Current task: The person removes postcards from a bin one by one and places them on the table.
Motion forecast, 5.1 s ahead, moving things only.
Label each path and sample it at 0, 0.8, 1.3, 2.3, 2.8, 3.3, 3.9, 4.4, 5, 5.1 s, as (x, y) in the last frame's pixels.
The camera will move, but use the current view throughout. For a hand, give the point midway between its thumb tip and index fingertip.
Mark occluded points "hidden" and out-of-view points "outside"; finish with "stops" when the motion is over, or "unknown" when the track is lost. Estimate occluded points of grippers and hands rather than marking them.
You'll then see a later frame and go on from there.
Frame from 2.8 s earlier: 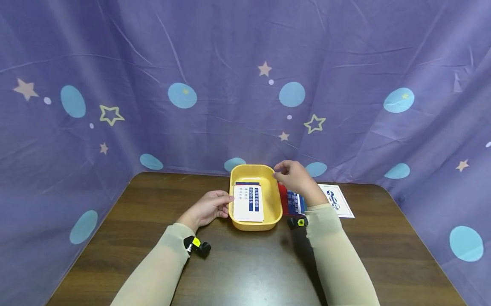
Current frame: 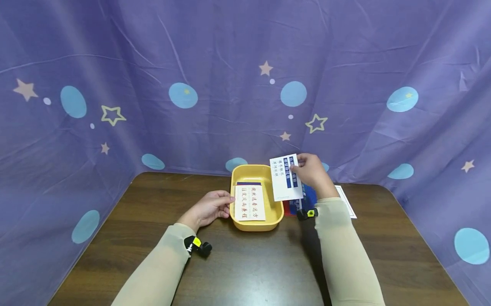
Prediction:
white postcard with blue text bars: (286, 178) (324, 180) (342, 187) (335, 199) stops
right hand: (286, 164) (324, 164) (343, 173) (337, 191) (333, 195) (331, 194) (327, 182) (301, 169) (256, 169) (253, 170)

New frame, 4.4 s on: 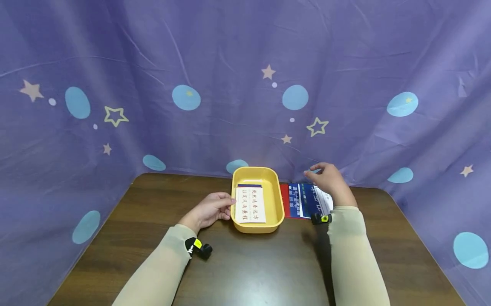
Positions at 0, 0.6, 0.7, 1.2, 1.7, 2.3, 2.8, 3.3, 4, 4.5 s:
cream postcard with orange calligraphy: (251, 205) (251, 205) (251, 205) (250, 205) (251, 204) (261, 191) (276, 178) (307, 172) (342, 191) (341, 199)
right hand: (302, 172) (257, 171) (254, 172) (244, 194) (248, 194) (258, 178) (276, 165) (307, 156) (346, 178) (344, 187)

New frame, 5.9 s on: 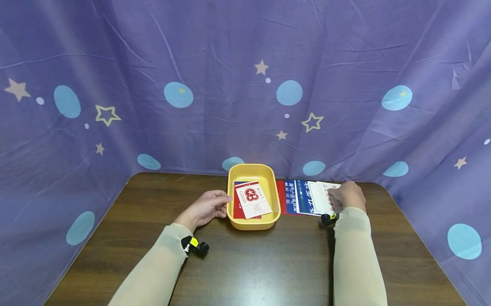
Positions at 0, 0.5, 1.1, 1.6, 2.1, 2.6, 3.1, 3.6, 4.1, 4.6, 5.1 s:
white postcard with red round emblem: (253, 200) (253, 200) (253, 200) (253, 200) (253, 200) (251, 202) (254, 188) (271, 178) (297, 175) (332, 176) (340, 190)
right hand: (329, 196) (320, 175) (280, 170) (250, 171) (248, 183) (244, 193) (250, 178) (268, 169) (294, 163) (329, 162) (340, 178)

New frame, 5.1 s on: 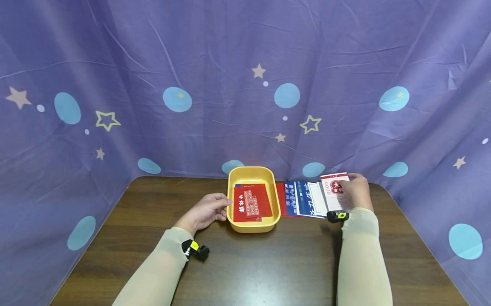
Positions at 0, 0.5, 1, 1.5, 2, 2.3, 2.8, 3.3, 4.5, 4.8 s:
white postcard with red round emblem: (338, 191) (336, 196) (334, 198) (334, 198) stops
right hand: (339, 179) (338, 183) (332, 193) (333, 190) (316, 173) (301, 168) (269, 171) (246, 174) (243, 192) (246, 185)

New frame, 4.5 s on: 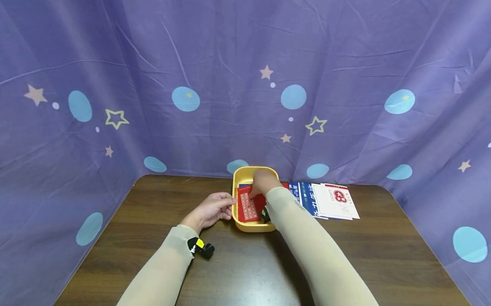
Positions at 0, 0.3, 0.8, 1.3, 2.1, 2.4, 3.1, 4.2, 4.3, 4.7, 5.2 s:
red postcard with small boxed white characters: (252, 204) (257, 199) (265, 189) (281, 182) (321, 177) (339, 181) (346, 195) (343, 198) stops
right hand: (248, 192) (251, 185) (258, 174) (277, 171) (319, 164) (338, 168) (346, 184) (341, 193) (340, 193) (341, 188) (315, 171)

